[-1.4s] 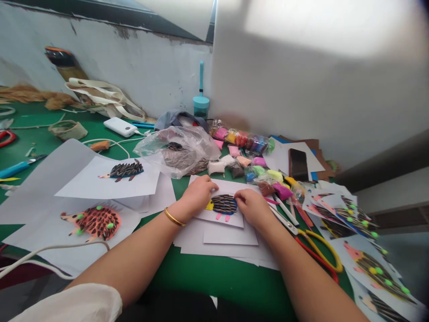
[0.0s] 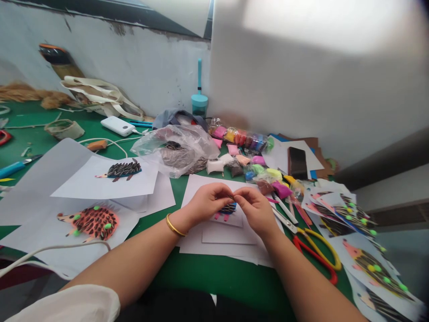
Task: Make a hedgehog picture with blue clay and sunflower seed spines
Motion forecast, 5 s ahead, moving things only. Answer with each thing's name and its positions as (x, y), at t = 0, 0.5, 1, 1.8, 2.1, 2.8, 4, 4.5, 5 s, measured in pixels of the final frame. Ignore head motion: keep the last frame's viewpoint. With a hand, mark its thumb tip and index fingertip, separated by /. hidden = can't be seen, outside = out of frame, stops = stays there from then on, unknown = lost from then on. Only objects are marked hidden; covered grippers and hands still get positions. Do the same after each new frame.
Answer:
left hand: (232, 200)/(233, 198) (218, 184)/(223, 181) (214, 186)/(221, 185) (214, 187)/(221, 187) (214, 186)/(221, 187) (209, 191)/(222, 191) (183, 154)/(184, 154) (189, 148)/(185, 143) (184, 134)/(179, 132)
right hand: (235, 197)/(234, 197) (243, 195)/(243, 198) (240, 198)/(239, 201) (239, 199)/(238, 202) (238, 199)/(237, 202) (244, 200)/(232, 193) (245, 200)/(233, 186) stops

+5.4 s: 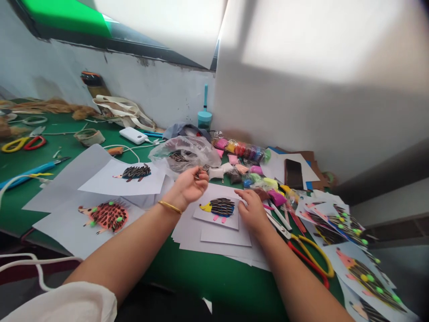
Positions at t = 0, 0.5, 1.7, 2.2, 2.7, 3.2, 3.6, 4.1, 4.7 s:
handful of sunflower seeds: (199, 175) (225, 202) (203, 184) stops
left hand: (201, 168)/(200, 169) (233, 195)/(230, 198) (210, 174)/(207, 180) (205, 175)/(205, 180) stops
right hand: (242, 201)/(234, 191) (233, 201)/(231, 202) (242, 202)/(243, 206) (240, 206)/(239, 209) (238, 207)/(238, 210) (237, 206)/(237, 210) (237, 206)/(237, 209) (238, 207)/(234, 208) (238, 209)/(234, 211)

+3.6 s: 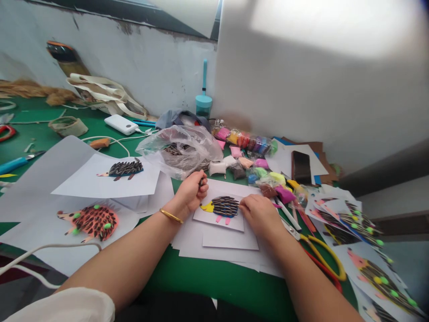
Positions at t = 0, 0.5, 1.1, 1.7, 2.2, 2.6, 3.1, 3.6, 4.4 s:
handful of sunflower seeds: (201, 183) (202, 183) (202, 184) (203, 183) (213, 195) (232, 211) (203, 181) stops
right hand: (241, 206)/(242, 208) (243, 206)/(238, 207) (243, 208)/(238, 210) (241, 207)/(238, 208) (244, 202)/(240, 199) (239, 208)/(239, 213) (247, 201)/(245, 202) (247, 208)/(242, 209) (243, 210)/(238, 211)

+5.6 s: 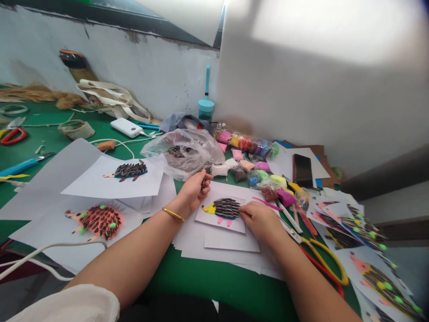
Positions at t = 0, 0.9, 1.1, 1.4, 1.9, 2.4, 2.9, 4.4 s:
handful of sunflower seeds: (204, 183) (230, 217) (232, 216) (232, 213) (228, 206) hidden hidden hidden
left hand: (206, 170)/(210, 178) (236, 219)/(248, 216) (236, 216)/(246, 211) (239, 203)/(235, 211) (236, 197)/(233, 205) (210, 172)/(209, 177) stops
right hand: (242, 212)/(237, 213) (241, 211)/(235, 210) (245, 208)/(240, 209) (247, 205)/(244, 209) (250, 205)/(246, 207) (249, 216)/(244, 217) (245, 221)/(242, 225) (240, 218)/(239, 222)

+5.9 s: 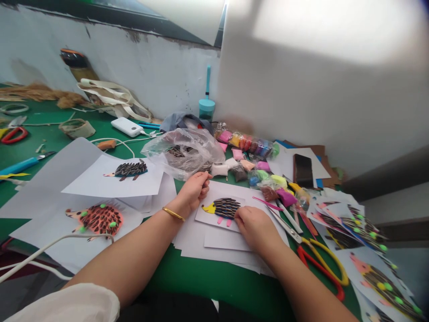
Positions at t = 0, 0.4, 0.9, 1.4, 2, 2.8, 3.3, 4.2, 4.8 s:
card with yellow-faced blue clay hedgehog: (223, 209) (223, 209) (223, 209) (223, 209) (223, 209) (224, 212) (223, 211) (227, 209) (231, 204)
left hand: (210, 171)/(210, 177) (207, 168)/(207, 176) (213, 173)/(212, 177) (189, 157)/(187, 158) (196, 157)/(190, 161) (208, 194)/(209, 195) (208, 193)/(209, 196) (212, 186)/(211, 188) (216, 188)/(211, 194)
right hand: (238, 217)/(238, 220) (238, 217)/(241, 218) (246, 204)/(244, 202) (247, 202)/(244, 196) (249, 202)/(243, 197) (245, 202)/(243, 204) (245, 200)/(243, 203) (249, 197)/(249, 200) (253, 193)/(253, 196)

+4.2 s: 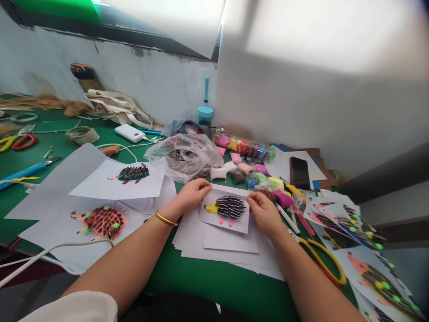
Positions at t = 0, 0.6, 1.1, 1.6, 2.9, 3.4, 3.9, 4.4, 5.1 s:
card with yellow-faced blue clay hedgehog: (226, 209) (229, 205) (230, 203) (229, 199) hidden (221, 218) stops
packet of brown clay: (267, 194) hidden hidden hidden (254, 190) (234, 192) (230, 190) (230, 190) hidden
packet of light green clay: (266, 185) (266, 185) (266, 185) (266, 185) (266, 185) (266, 185) (266, 185) (259, 178) (234, 195)
left hand: (211, 188)/(211, 190) (215, 189)/(210, 196) (217, 191)/(215, 193) (214, 188)/(215, 190) (251, 228)/(253, 239) unknown
right hand: (247, 198)/(246, 201) (250, 194)/(251, 197) (254, 192)/(253, 195) unknown

